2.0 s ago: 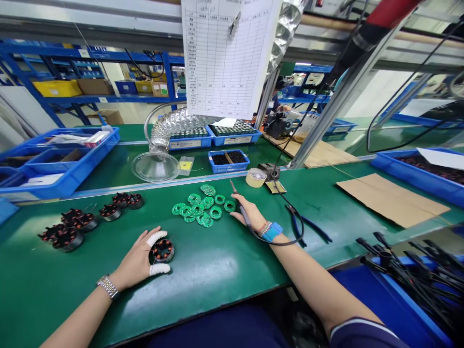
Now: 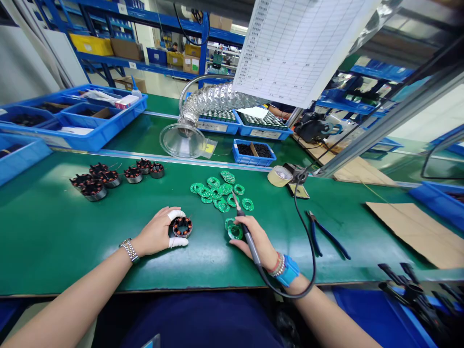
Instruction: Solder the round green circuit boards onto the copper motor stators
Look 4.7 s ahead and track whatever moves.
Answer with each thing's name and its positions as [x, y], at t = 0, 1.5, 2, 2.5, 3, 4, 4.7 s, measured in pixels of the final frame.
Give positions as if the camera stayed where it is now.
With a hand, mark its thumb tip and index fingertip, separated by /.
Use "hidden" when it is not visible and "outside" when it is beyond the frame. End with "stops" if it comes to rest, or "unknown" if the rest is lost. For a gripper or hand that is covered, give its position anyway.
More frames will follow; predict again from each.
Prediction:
soldering iron: [248, 237] [222, 262] [262, 253] [270, 252] [265, 244] [265, 245] [270, 244]
copper motor stator: [181, 228] [195, 256] [188, 244] [191, 243] [197, 235] stops
round green circuit board: [235, 231] hidden [218, 236] stops
left hand: [187, 244]/[184, 219] [203, 267]/[203, 238] [199, 259]/[193, 234] [201, 255]/[199, 231] [205, 248]/[203, 226] stops
right hand: [232, 239]/[234, 221] [216, 252]/[205, 245] [243, 241]/[243, 236] [250, 245]/[245, 237] [245, 242]/[240, 238] [244, 242]/[239, 238] [250, 240]/[249, 231]

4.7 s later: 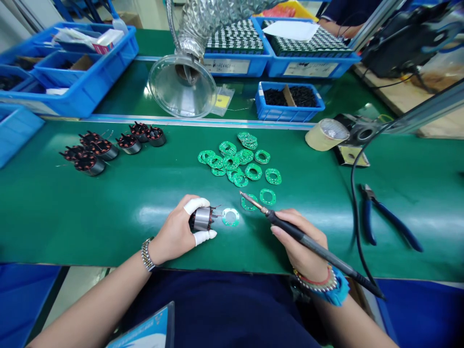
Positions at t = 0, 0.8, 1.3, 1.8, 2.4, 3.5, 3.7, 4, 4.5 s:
soldering iron: [304, 239] [268, 236] [256, 244] [217, 251] [212, 249] [212, 244] [213, 245] [214, 246] [221, 248]
copper motor stator: [202, 218] [201, 227] [196, 235] [194, 236] [193, 238] [194, 237] stops
round green circuit board: [231, 217] [235, 214] [215, 226] [199, 237] [201, 235] stops
left hand: [214, 232]/[209, 207] [212, 245]/[209, 211] [201, 251]/[199, 218] [204, 248]/[198, 222] [205, 251]/[198, 219] [202, 245]/[198, 218] [202, 244]/[198, 219] [202, 244]/[198, 220] [203, 248]/[197, 218]
right hand: [273, 228]/[273, 217] [250, 222]/[243, 213] [216, 249]/[225, 210] [190, 264]/[188, 227] [194, 257]/[180, 226] [197, 248]/[191, 218] [196, 249]/[193, 218] [195, 249]/[193, 217] [197, 255]/[200, 223]

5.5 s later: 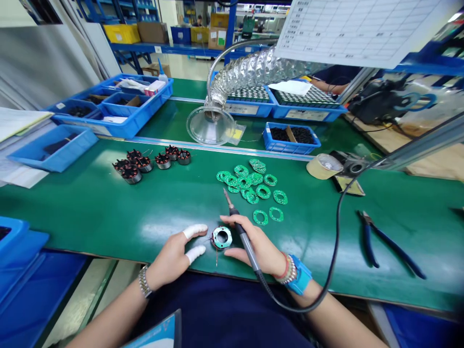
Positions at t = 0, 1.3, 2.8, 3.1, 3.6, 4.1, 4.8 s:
soldering iron: [246, 243] [236, 252] [256, 244] [250, 247] [244, 254] [237, 255] [247, 253]
round green circuit board: [222, 237] [218, 236] [222, 237] [223, 237] [223, 241] [216, 247] [220, 245]
left hand: [207, 247]/[210, 228] [215, 234]/[214, 239] [216, 232]/[213, 239] [210, 243]/[213, 240] [218, 244]/[213, 249] [216, 247]/[211, 250] [216, 247]/[213, 251]
right hand: [226, 251]/[225, 219] [224, 243]/[214, 236] [235, 239]/[228, 228] [227, 246]/[220, 227] [224, 250]/[224, 233] [221, 243]/[213, 234] [227, 246]/[222, 233]

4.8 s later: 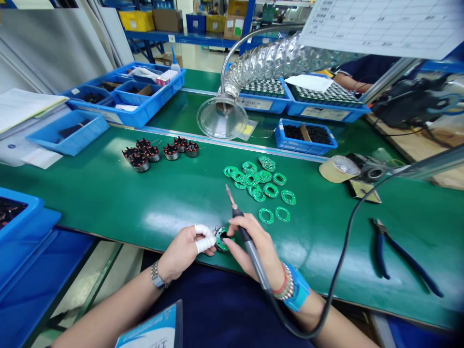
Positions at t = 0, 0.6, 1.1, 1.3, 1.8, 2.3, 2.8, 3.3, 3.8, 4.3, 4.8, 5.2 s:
soldering iron: [251, 248] [293, 259] [291, 259] [294, 262] [251, 252] [249, 256] [252, 252] [250, 251] stops
left hand: [219, 241]/[216, 243] [216, 242]/[213, 243] [216, 242]/[213, 243] [217, 241]/[214, 243] [214, 242]/[214, 241] [212, 261]/[220, 245] [218, 251]/[221, 222] [218, 248]/[222, 224] [222, 252]/[226, 221] [222, 252]/[228, 227] [220, 247]/[220, 231] [219, 249]/[222, 231]
right hand: [231, 240]/[227, 227] [256, 251]/[245, 246] [254, 250]/[244, 245] [259, 251]/[247, 246] [229, 251]/[226, 231] stops

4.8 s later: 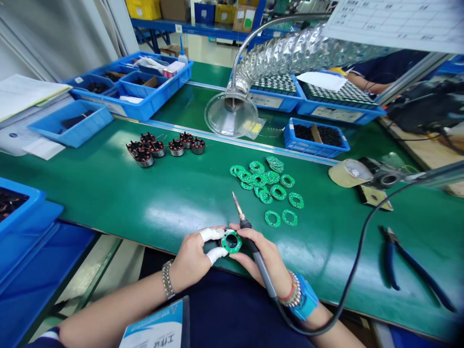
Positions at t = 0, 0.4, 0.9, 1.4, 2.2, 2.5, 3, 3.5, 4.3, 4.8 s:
soldering iron: [256, 254] [256, 255] [256, 255] [256, 255] [260, 251] [278, 249] [287, 249] [292, 251] [286, 234] [268, 254]
copper motor stator: [229, 242] [229, 241] [230, 242] [228, 242] [228, 239] [226, 241] [217, 238] [127, 185] [98, 160] [98, 160]
round green circuit board: [231, 241] [231, 241] [231, 242] [231, 243] [230, 240] [228, 240] [219, 237] [124, 180] [93, 156] [93, 156]
copper motor stator: [144, 158] [144, 158] [144, 158] [144, 158] [144, 158] [144, 158] [144, 158] [144, 158] [144, 158] [219, 223]
round green circuit board: [273, 218] [273, 218] [273, 218] [273, 218] [273, 218] [273, 218] [273, 218] [272, 219] [272, 219] [251, 241]
left hand: [226, 249]/[226, 233] [225, 252]/[229, 233] [230, 232]/[225, 240] [217, 234]/[225, 229] [229, 259]/[230, 225] [237, 264]/[238, 230] [230, 257]/[231, 229] [144, 188]/[120, 170] [197, 232]/[199, 201] [218, 245]/[233, 209]
right hand: [234, 255]/[237, 234] [234, 255]/[236, 234] [234, 256]/[237, 233] [234, 256]/[237, 233] [235, 255]/[243, 228] [253, 242]/[263, 225] [260, 239]/[272, 222] [267, 239]/[278, 223] [277, 225]/[274, 209] [254, 251]/[251, 231]

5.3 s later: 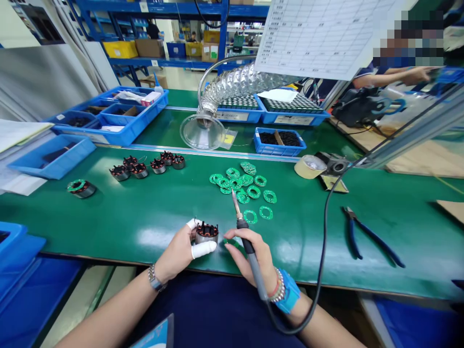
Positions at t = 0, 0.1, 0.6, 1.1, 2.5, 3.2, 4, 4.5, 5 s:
soldering iron: [249, 252] [255, 254] [249, 252] [286, 259] [286, 257] [265, 260] [254, 237] [228, 240] [238, 234]
round green circuit board: [236, 240] [236, 240] [236, 240] [236, 240] [236, 240] [239, 242] [229, 229] [211, 233] [218, 228]
left hand: [216, 245]/[211, 231] [217, 246]/[211, 233] [213, 253]/[210, 225] [213, 245]/[211, 220] [214, 245]/[211, 220] [216, 245]/[210, 220] [217, 248]/[210, 224] stops
right hand: [231, 247]/[233, 236] [234, 243]/[235, 234] [236, 244]/[229, 237] [263, 249]/[256, 242] [265, 250]/[259, 240] [254, 250]/[244, 239] [227, 238]/[237, 215] [206, 247]/[206, 220] [214, 241]/[219, 212]

